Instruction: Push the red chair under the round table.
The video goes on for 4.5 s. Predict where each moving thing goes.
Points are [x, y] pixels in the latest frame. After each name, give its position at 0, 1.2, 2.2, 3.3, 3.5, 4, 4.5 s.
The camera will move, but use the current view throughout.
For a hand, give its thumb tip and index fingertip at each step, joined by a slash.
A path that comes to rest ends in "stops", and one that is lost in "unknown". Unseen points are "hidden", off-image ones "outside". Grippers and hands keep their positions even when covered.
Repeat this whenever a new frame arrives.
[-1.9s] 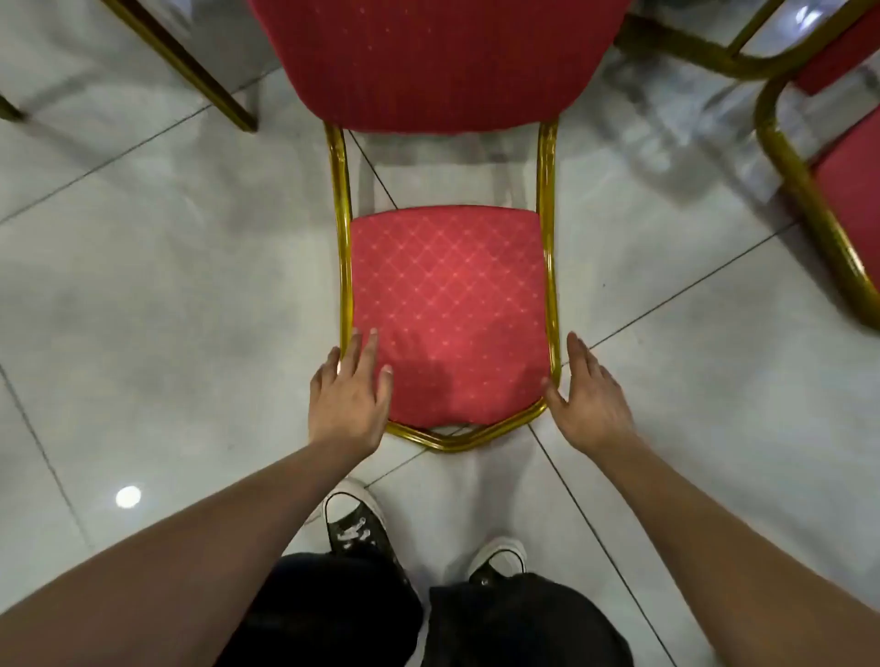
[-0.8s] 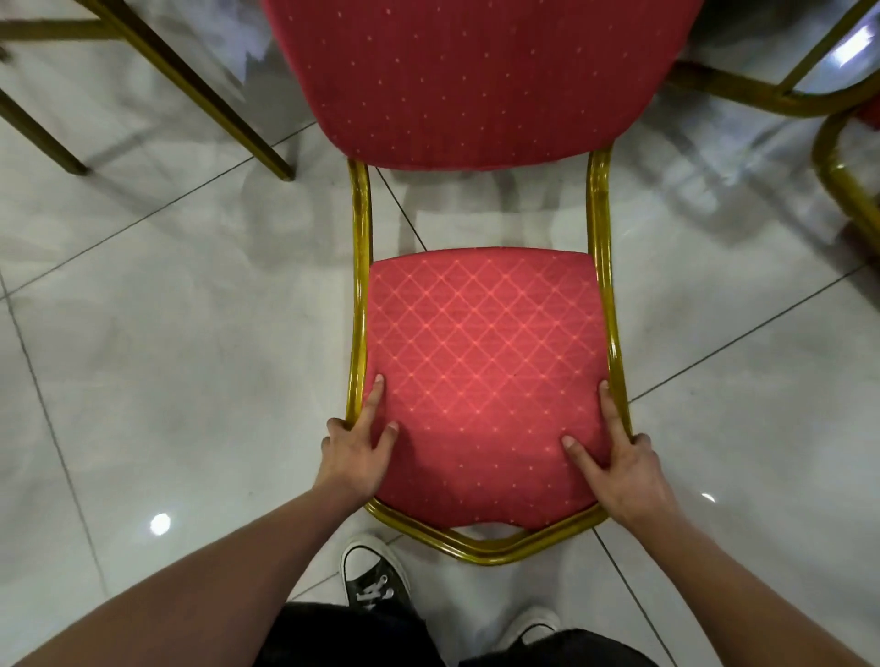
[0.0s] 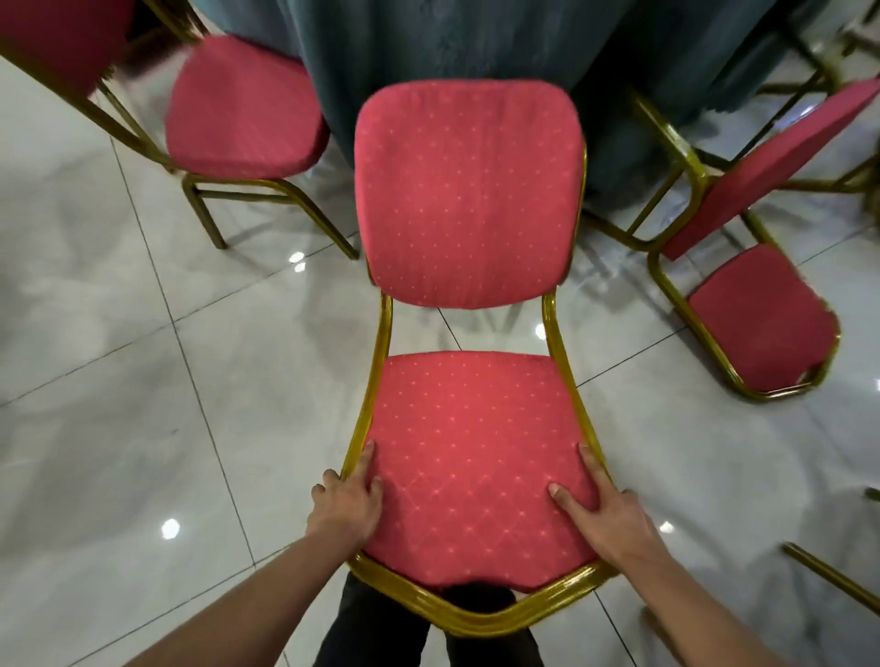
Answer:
red chair with gold frame: [470, 303] [467, 292] [460, 220] [461, 174] [461, 173] [441, 193] [441, 193]
left hand: [378, 471]/[364, 436] [374, 418]/[351, 305] [371, 184]/[334, 104] outside outside outside outside
right hand: [551, 486]/[587, 441] [723, 334]/[652, 330] [572, 192]/[628, 105] [535, 27]/outside outside outside outside

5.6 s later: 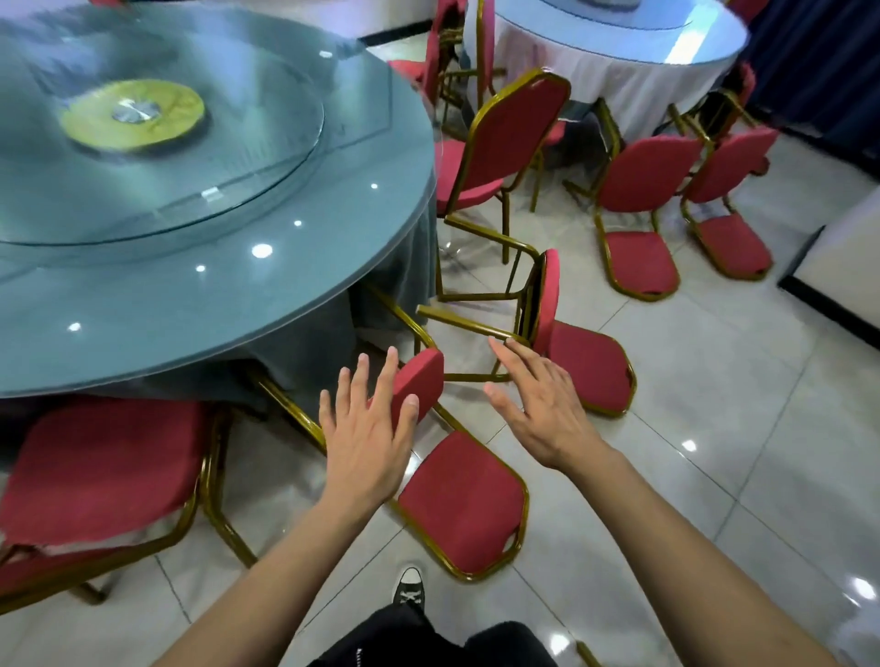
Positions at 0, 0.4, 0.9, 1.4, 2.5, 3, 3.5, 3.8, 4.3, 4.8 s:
red chair with gold frame: [440, 454] [440, 454] [440, 454] [440, 454] [440, 454] [434, 460] [437, 461] [447, 459] [470, 445] [510, 439]
left hand: [412, 394]/[391, 349] [456, 336]/[428, 304] [514, 382]/[466, 372] [570, 483]/[525, 480] [481, 530]/[458, 528] [471, 536]/[449, 534] [471, 546]/[448, 544] [485, 549]/[459, 549] [531, 574]/[505, 582] [581, 547]/[549, 567]
right hand: [493, 379]/[495, 334] [513, 312]/[506, 277] [541, 310]/[511, 284] [574, 368]/[550, 341] [495, 475]/[483, 457] [492, 483]/[484, 457] [497, 486]/[489, 461] [511, 482]/[501, 455] [561, 486]/[545, 456] [578, 464]/[561, 441]

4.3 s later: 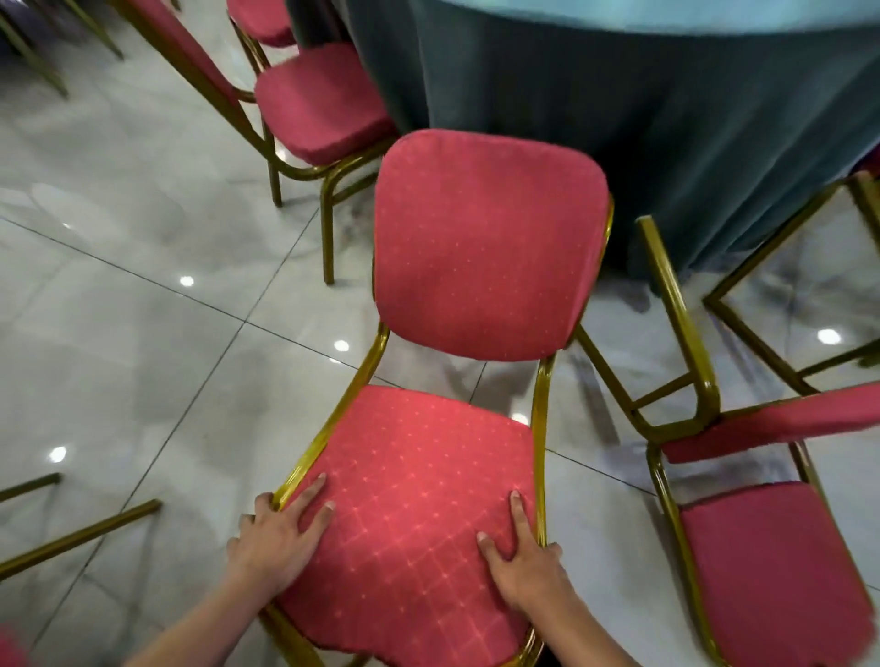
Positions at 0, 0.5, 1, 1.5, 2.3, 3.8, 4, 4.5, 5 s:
red chair with gold frame: [467, 358] [461, 362] [471, 328] [473, 280] [483, 196] [456, 176] [457, 183] [440, 178] [440, 178]
left hand: [332, 504]/[321, 474] [263, 508]/[273, 483] [285, 494]/[259, 381] [295, 355]/[288, 260] [358, 34]/outside outside outside outside outside
right hand: [477, 526]/[519, 489] [486, 512]/[532, 485] [563, 497]/[561, 438] [461, 484]/[500, 367] [558, 99]/[603, 56] outside outside outside outside

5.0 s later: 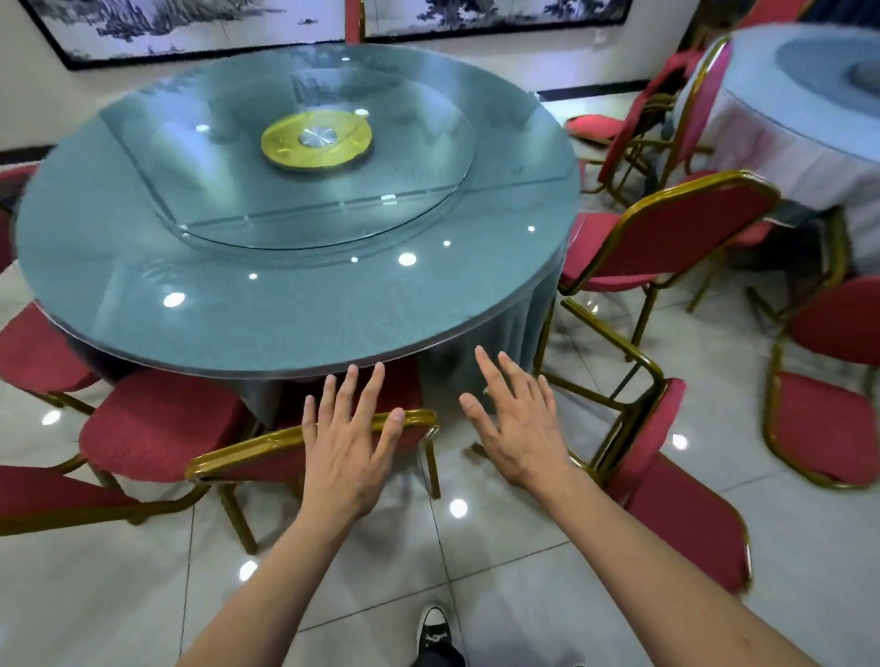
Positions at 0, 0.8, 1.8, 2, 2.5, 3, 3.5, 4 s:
left hand: [393, 411]/[374, 365] [821, 475]/[755, 409] [853, 339]/[798, 307] [855, 328]/[805, 300] outside/[856, 334] outside/[876, 450] [809, 535]/[771, 525] [724, 550]/[693, 543]
right hand: [467, 393]/[483, 347] outside outside outside outside outside/[859, 362] [789, 470]/[766, 449] [724, 500]/[708, 481]

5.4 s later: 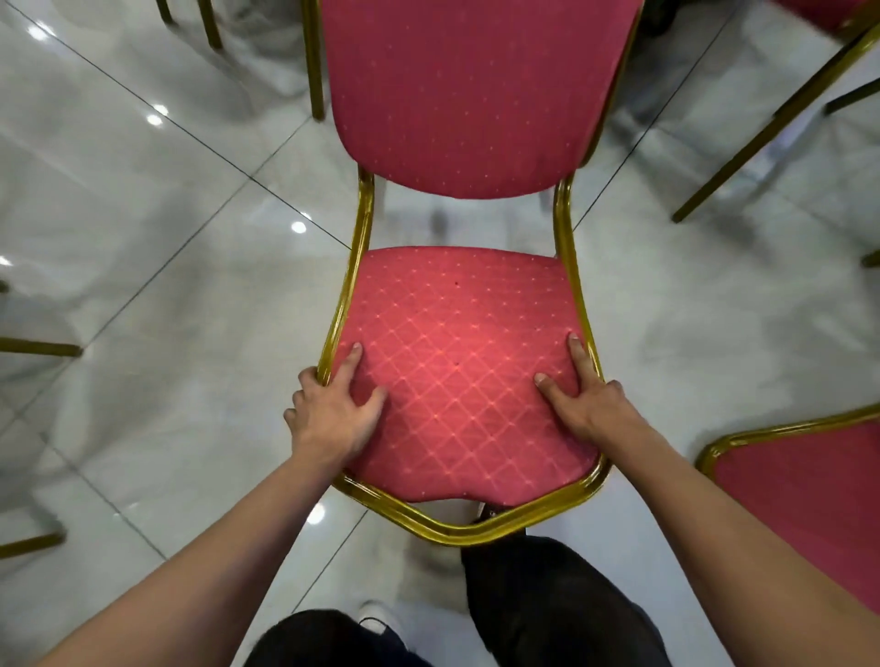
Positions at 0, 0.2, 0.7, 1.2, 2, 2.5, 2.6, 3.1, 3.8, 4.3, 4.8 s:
red chair with gold frame: [465, 254] [466, 193] [487, 63] outside outside outside outside outside outside outside outside
left hand: [383, 381]/[351, 346] [352, 370]/[324, 347] unknown
right hand: [536, 372]/[574, 334] [564, 361]/[604, 319] [707, 148]/[706, 172] unknown

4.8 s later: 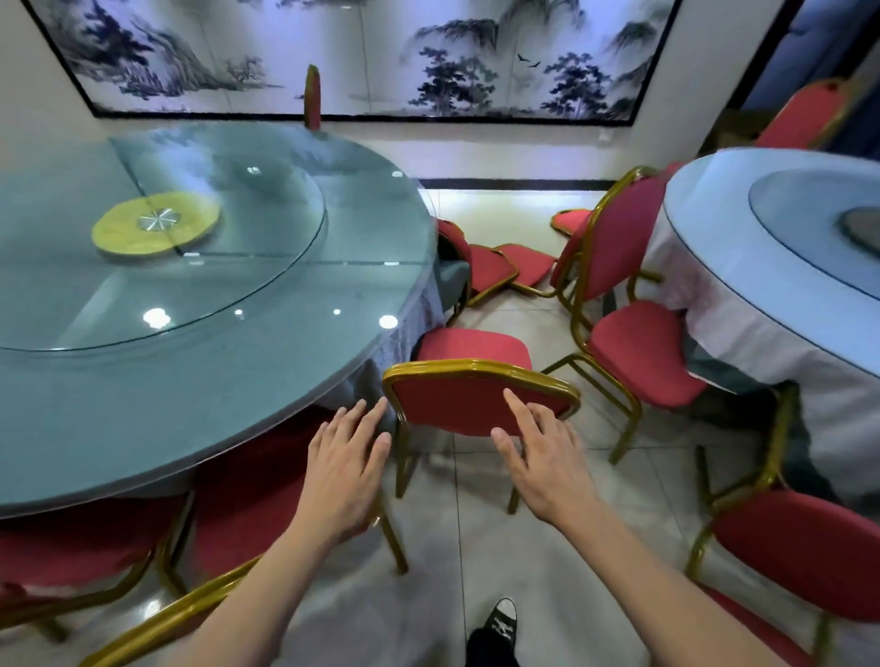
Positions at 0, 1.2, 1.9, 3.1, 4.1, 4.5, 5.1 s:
red chair with gold frame: [474, 392] [476, 381] [477, 383] [529, 443] [516, 400] [495, 384] [455, 370]
left hand: [381, 431]/[381, 397] [451, 344]/[451, 332] [478, 360]/[464, 342] [659, 444]/[589, 428] [630, 363]/[576, 365] [595, 337]/[544, 344] [532, 318]/[487, 326]
right hand: [502, 428]/[511, 388] [546, 374]/[548, 360] [548, 367]/[556, 345] [676, 405]/[648, 381] [634, 327]/[606, 312] [601, 303]/[571, 296] [544, 286]/[519, 286]

